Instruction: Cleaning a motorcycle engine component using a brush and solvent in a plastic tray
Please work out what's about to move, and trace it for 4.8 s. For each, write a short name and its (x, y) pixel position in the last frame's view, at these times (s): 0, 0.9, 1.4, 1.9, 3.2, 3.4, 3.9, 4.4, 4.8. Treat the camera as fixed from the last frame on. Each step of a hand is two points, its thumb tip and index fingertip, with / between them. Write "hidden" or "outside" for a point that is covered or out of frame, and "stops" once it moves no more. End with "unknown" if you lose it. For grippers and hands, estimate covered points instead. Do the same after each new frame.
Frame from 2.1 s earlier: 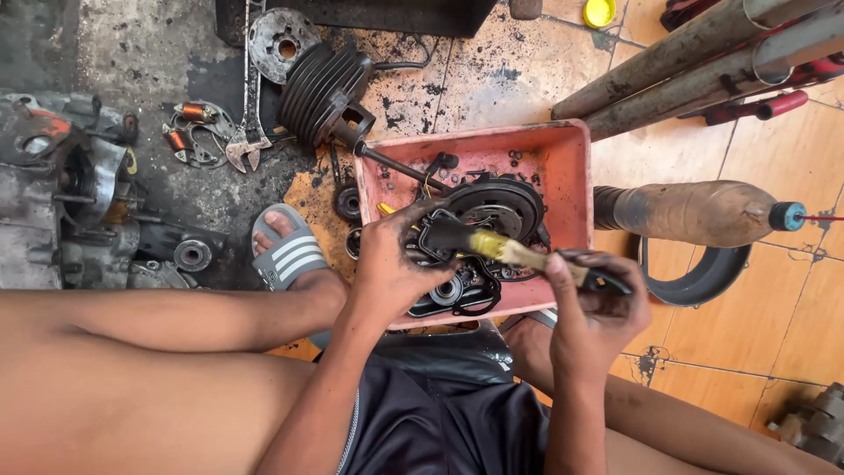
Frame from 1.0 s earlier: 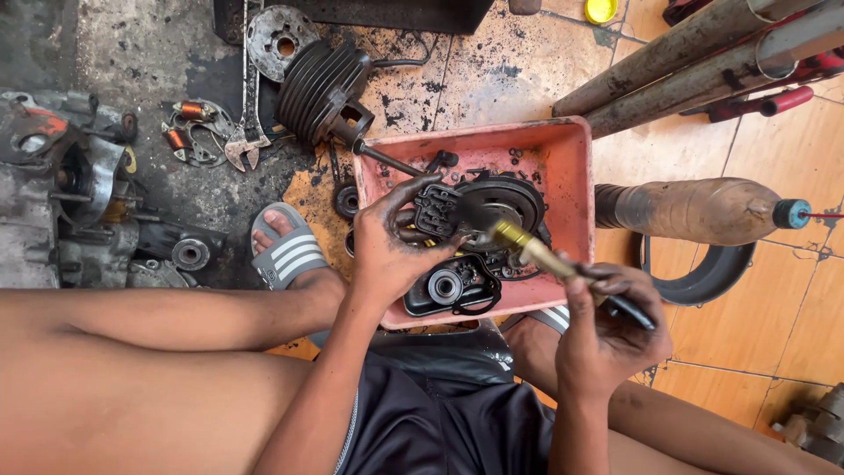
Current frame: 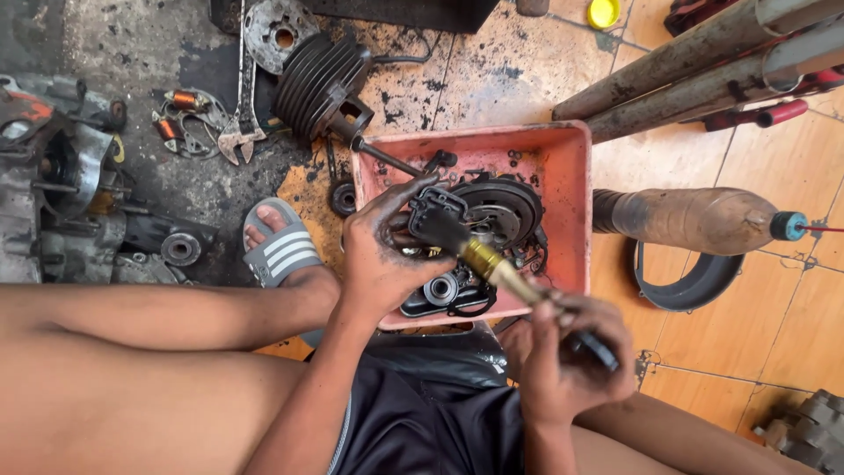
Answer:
paintbrush with yellow ferrule: (512, 281) (534, 275) (552, 278) (582, 269) (572, 262) (535, 259) (543, 258) (545, 262) (515, 267)
small black terminal box: (437, 215) (433, 213) (442, 238) (437, 226) hidden hidden hidden (437, 230) (439, 215)
left hand: (451, 248)/(431, 179) (460, 252)/(431, 187) (423, 218)/(440, 211) (419, 214)/(444, 207) (378, 190)/(399, 186) (430, 216)/(428, 217) (423, 258)/(425, 253) (449, 256)/(442, 248) (429, 226)/(414, 190)
right hand: (548, 305)/(568, 324) (582, 296)/(602, 318) (602, 304)/(624, 308) (613, 306)/(633, 340) (594, 290)/(614, 319) (537, 252)/(545, 266) (552, 255)/(563, 266) (556, 258)/(572, 272) (538, 277)/(558, 294)

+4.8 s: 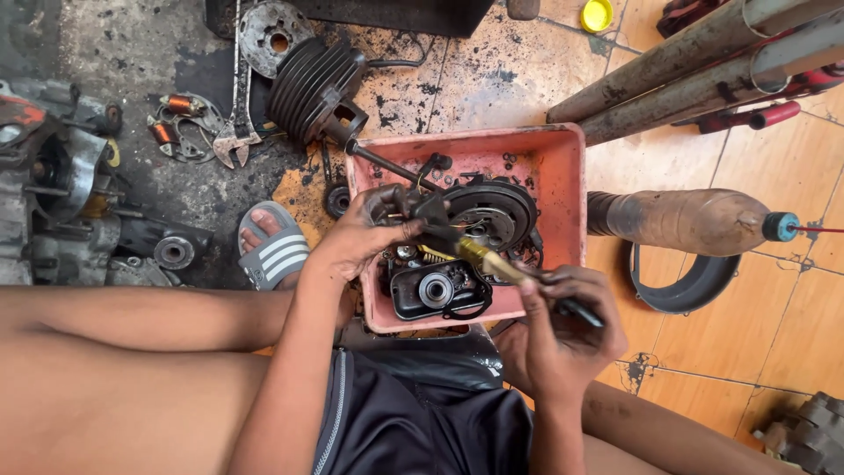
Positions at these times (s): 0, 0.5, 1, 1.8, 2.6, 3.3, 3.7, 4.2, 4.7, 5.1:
paintbrush with yellow ferrule: (506, 269) (527, 289) (548, 278) (511, 320) (555, 299) (531, 308) (526, 316) (567, 288) (538, 309) (529, 298)
small black terminal box: (433, 218) (439, 233) (443, 233) (436, 247) (429, 225) (426, 212) (427, 210) (435, 213) (445, 214) (453, 226)
left hand: (422, 229)/(408, 193) (415, 247)/(447, 203) (413, 245)/(435, 210) (405, 244)/(437, 220) (399, 235)/(445, 196) (397, 227)/(435, 180) (403, 211)/(438, 190) (410, 217)/(443, 193) (426, 229)/(454, 192) (430, 233)/(451, 198)
right hand: (529, 280)/(549, 296) (564, 313)/(588, 325) (572, 302)/(598, 326) (540, 347)/(575, 363) (579, 331)/(610, 354) (560, 345)/(598, 372) (555, 346)/(588, 372) (602, 318)/(625, 347) (572, 349)/(609, 374) (559, 321)/(593, 347)

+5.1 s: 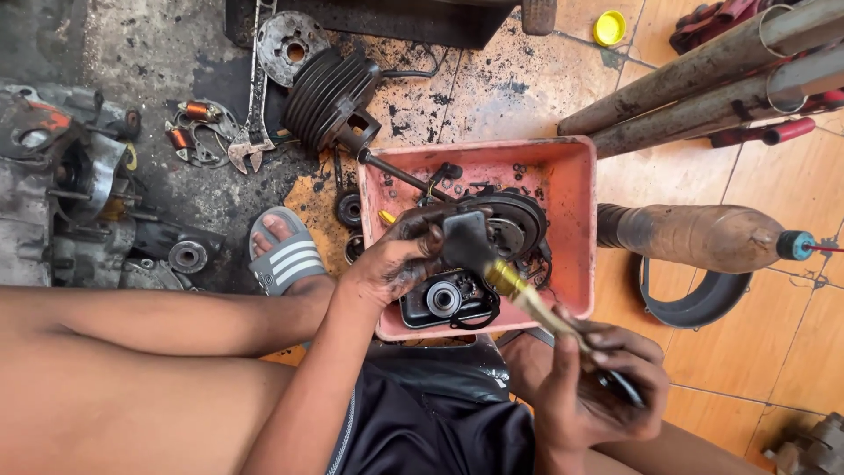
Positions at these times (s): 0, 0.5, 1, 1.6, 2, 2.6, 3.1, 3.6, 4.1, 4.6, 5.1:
paintbrush with yellow ferrule: (541, 311) (571, 283) (571, 277) (575, 291) (595, 288) (578, 322) (583, 301) (496, 328) (557, 321) (538, 360) (514, 369)
small black terminal box: (464, 237) (464, 237) (466, 244) (465, 247) (466, 251) (468, 249) (464, 248) (461, 237) (465, 241) (454, 251) (455, 252)
left hand: (441, 244)/(462, 210) (439, 234)/(463, 212) (444, 238)/(465, 218) (448, 250)/(467, 228) (451, 249)/(468, 225) (444, 247)/(465, 224) (443, 244)/(467, 224) (439, 261)/(451, 212) (442, 245)/(461, 216) (424, 251)/(456, 221) (431, 265)/(454, 224)
right hand: (570, 335)/(605, 362) (611, 307)/(641, 323) (600, 293)/(635, 311) (602, 313)/(636, 337) (630, 319)/(661, 338) (608, 348)/(644, 370) (609, 326)/(644, 351) (502, 381)/(516, 394) (562, 363)/(595, 396) (569, 407)/(607, 417) (559, 419)/(596, 412)

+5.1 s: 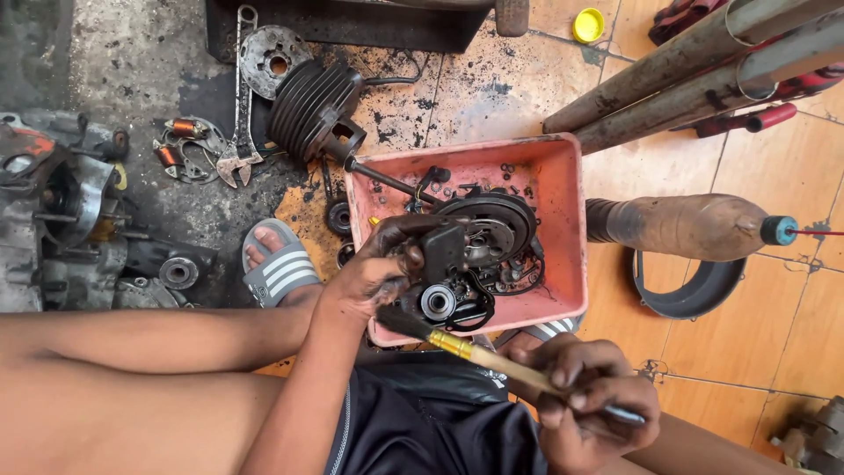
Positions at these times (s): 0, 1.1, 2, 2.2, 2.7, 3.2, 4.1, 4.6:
paintbrush with yellow ferrule: (501, 364) (579, 288) (595, 292) (587, 288) (608, 300) (543, 301) (501, 303) (517, 308)
small black terminal box: (442, 251) (453, 254) (432, 308) stops
small round metal cap: hidden hidden hidden hidden hidden hidden (429, 243) (417, 225)
left hand: (419, 265)/(441, 222) (430, 252)/(449, 228) (406, 255)/(392, 268) (381, 256)/(392, 255) (390, 260)/(396, 260) (385, 253)/(394, 252) (433, 242)/(405, 215) (397, 208)/(399, 197)
right hand: (546, 412)/(584, 403) (624, 316)/(657, 335) (618, 307)/(644, 332) (611, 305)/(638, 332) (629, 315)/(652, 341) (548, 294)/(571, 302) (517, 305)/(523, 299) (549, 326)/(549, 320)

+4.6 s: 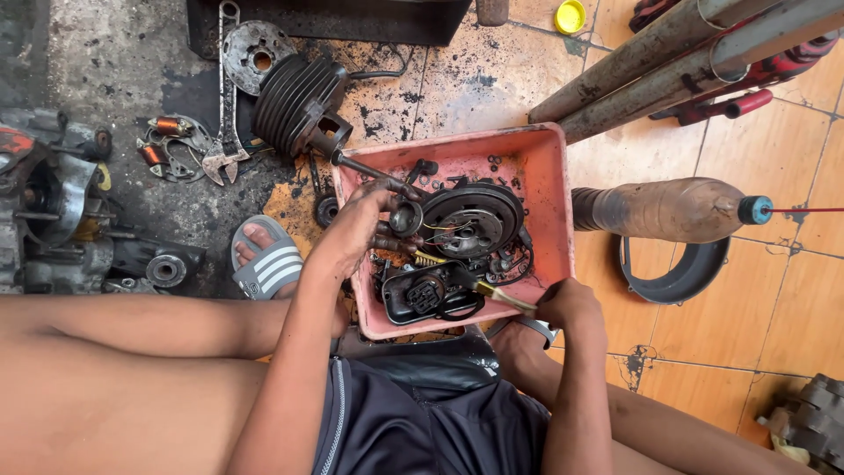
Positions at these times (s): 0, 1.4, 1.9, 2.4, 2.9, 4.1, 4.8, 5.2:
paintbrush with yellow ferrule: (508, 300) (503, 280) stops
plastic solvent bottle with blue cap and red straw: (670, 210) (611, 239) (550, 278) (536, 309) (549, 317) (554, 323) stops
small round metal cap: (405, 219) (410, 222) (412, 208) (421, 209) (417, 212) (410, 211) stops
left hand: (384, 203)/(386, 192) (406, 176)/(434, 200) (416, 183)/(433, 173) (417, 180)/(440, 177) (412, 183)/(436, 182) (405, 184)/(425, 180) stops
right hand: (539, 316)/(539, 310) (577, 240)/(639, 200) (533, 305)/(546, 231) (515, 324)/(501, 259) (517, 326)/(505, 257) (512, 321)/(503, 259) stops

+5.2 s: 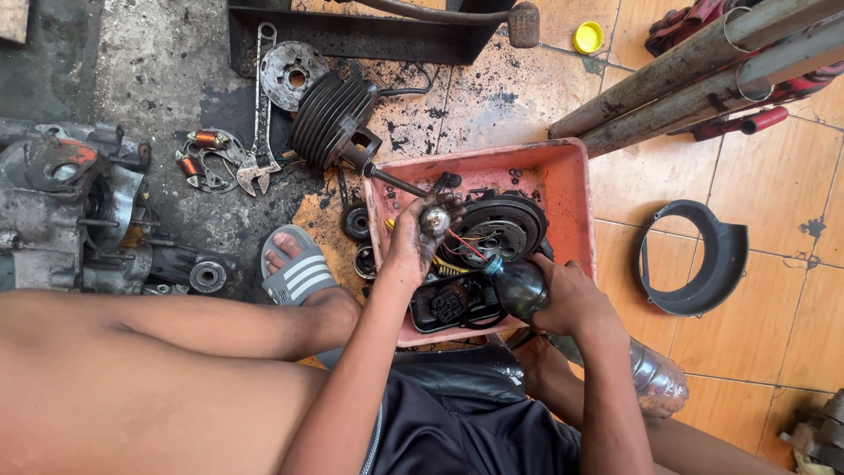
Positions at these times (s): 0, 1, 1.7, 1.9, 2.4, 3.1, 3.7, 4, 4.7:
paintbrush with yellow ferrule: (528, 287) (528, 287) (528, 287) (528, 287) (525, 295) (550, 260) (530, 274) (543, 258) (562, 241)
plastic solvent bottle with blue cap and red straw: (578, 331) (650, 282) (675, 243) (691, 231) stops
small round metal cap: (434, 220) (432, 195) (417, 204) (416, 208) (435, 216) (436, 214) (449, 207) (460, 210) (454, 201)
left hand: (433, 196)/(451, 194) (425, 186)/(431, 179) (423, 188)/(412, 196) (421, 185)/(406, 193) (431, 201)/(432, 196) (429, 200)/(424, 197) (442, 209)/(440, 205) (446, 228)/(439, 210) (448, 223)/(407, 202)
right hand: (538, 324)/(526, 266) (630, 303)/(668, 243) (643, 239)/(738, 251) (617, 254)/(668, 268) (524, 306)/(534, 286) (541, 276)/(555, 257) (521, 282)/(521, 283) (526, 270)/(539, 272) (546, 261)/(562, 269)

